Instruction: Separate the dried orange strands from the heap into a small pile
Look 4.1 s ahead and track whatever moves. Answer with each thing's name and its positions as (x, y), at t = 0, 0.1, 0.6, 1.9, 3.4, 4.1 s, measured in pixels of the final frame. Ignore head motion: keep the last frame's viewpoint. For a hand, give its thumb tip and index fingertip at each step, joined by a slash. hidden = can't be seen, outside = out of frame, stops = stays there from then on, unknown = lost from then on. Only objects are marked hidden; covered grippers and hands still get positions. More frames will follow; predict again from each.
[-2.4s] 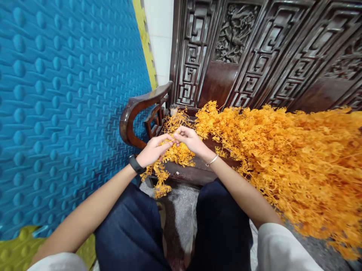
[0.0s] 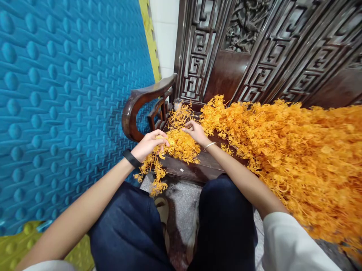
dried orange branching sprig: (154, 167) (154, 167) (159, 167) (157, 161) (162, 164) (164, 167)
left hand: (168, 141)/(166, 138) (170, 139)/(166, 137) (175, 136)/(169, 138) (168, 136)/(167, 136) (180, 138)/(176, 142) (179, 137)/(178, 140)
right hand: (181, 128)/(185, 128) (180, 125)/(180, 130) (174, 134)/(177, 132) (181, 133)/(181, 132) (179, 134)/(179, 134) (186, 132)/(185, 133)

